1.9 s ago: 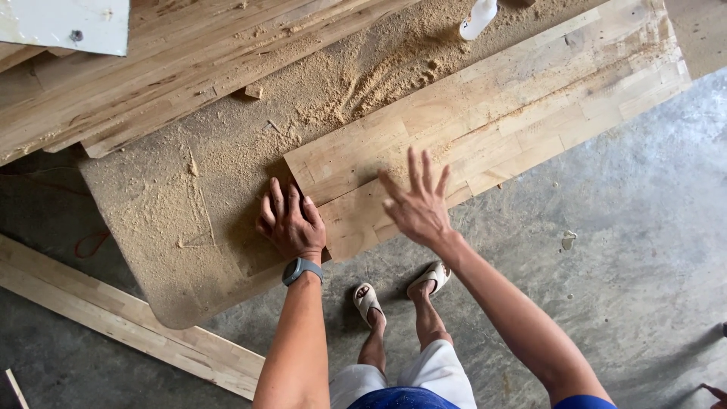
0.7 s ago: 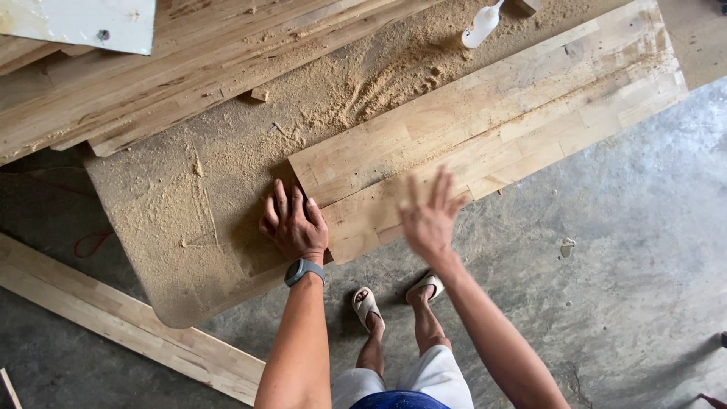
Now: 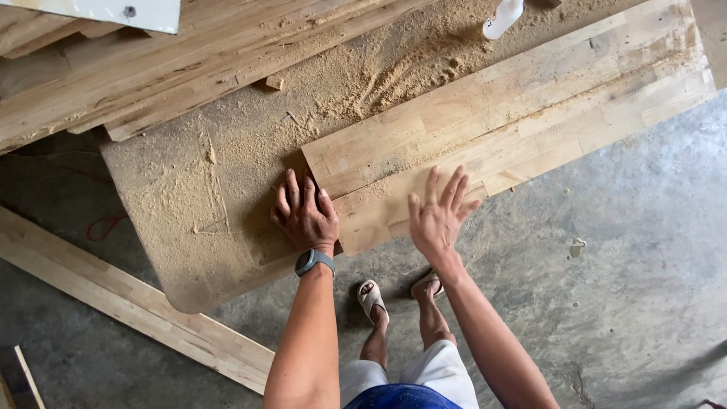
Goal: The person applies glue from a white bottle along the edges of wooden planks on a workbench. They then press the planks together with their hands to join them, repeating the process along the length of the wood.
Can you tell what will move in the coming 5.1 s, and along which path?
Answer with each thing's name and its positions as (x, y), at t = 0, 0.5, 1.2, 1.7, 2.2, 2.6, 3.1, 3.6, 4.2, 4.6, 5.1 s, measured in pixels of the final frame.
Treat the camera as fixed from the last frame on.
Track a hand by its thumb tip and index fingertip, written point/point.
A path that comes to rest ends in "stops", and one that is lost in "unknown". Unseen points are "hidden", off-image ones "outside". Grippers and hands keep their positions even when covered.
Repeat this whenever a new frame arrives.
right hand: (412, 191)/(434, 164) (389, 202)/(417, 175) (415, 169)/(419, 138) (389, 180)/(403, 150) (438, 169)/(473, 149) (449, 173)/(462, 146) (465, 170)/(464, 144) (469, 166)/(474, 141) (462, 151)/(474, 124) (396, 184)/(402, 152) (382, 187)/(397, 155)

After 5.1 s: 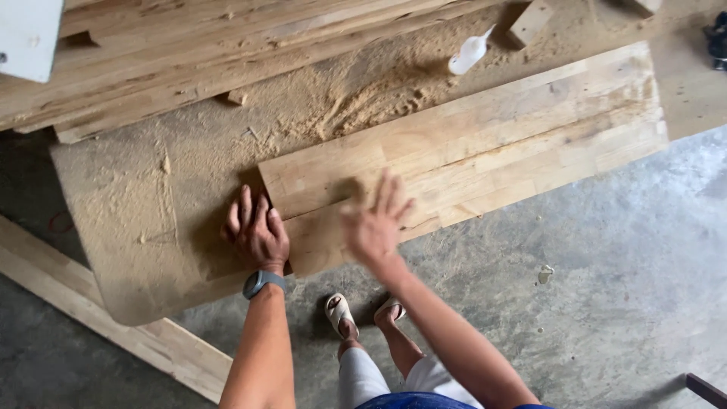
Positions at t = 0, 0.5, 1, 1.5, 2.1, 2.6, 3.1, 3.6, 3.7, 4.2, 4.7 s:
white plastic glue bottle: (468, 55) (468, 55) (468, 55) (468, 55) (505, 158) (455, 219) (443, 218) (440, 215) (439, 214) (434, 215) (431, 217)
left hand: (271, 211)/(263, 195) (270, 212)/(263, 196) (267, 209)/(262, 197) (268, 209)/(260, 196) (270, 212)/(264, 195) (266, 211)/(266, 193) (203, 208)/(193, 180) stops
right hand: (340, 208)/(358, 177) (374, 197)/(377, 168) (502, 129)/(525, 105) (440, 80)/(498, 55) (477, 159)/(505, 157) (462, 220)/(467, 224) (449, 210)/(454, 218) (446, 203)/(452, 215) (445, 203)/(452, 215) (440, 204)/(447, 215) (436, 207)/(443, 216)

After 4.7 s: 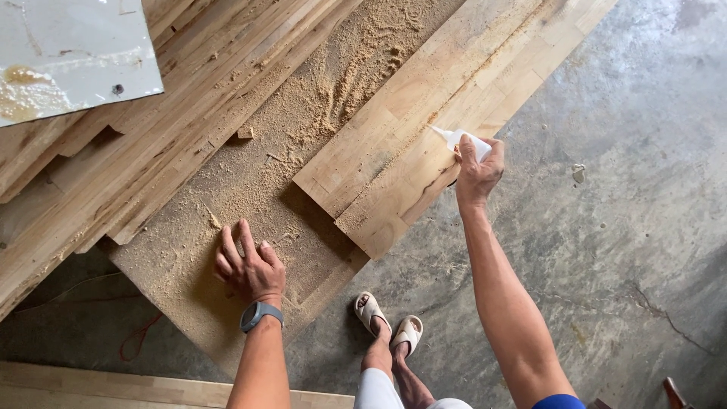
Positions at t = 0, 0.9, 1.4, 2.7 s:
white plastic glue bottle: (466, 143) (456, 152) (452, 157) (440, 169)
right hand: (464, 133)/(474, 139) (456, 142)/(465, 147) (452, 147)/(461, 154) (442, 159)/(450, 166)

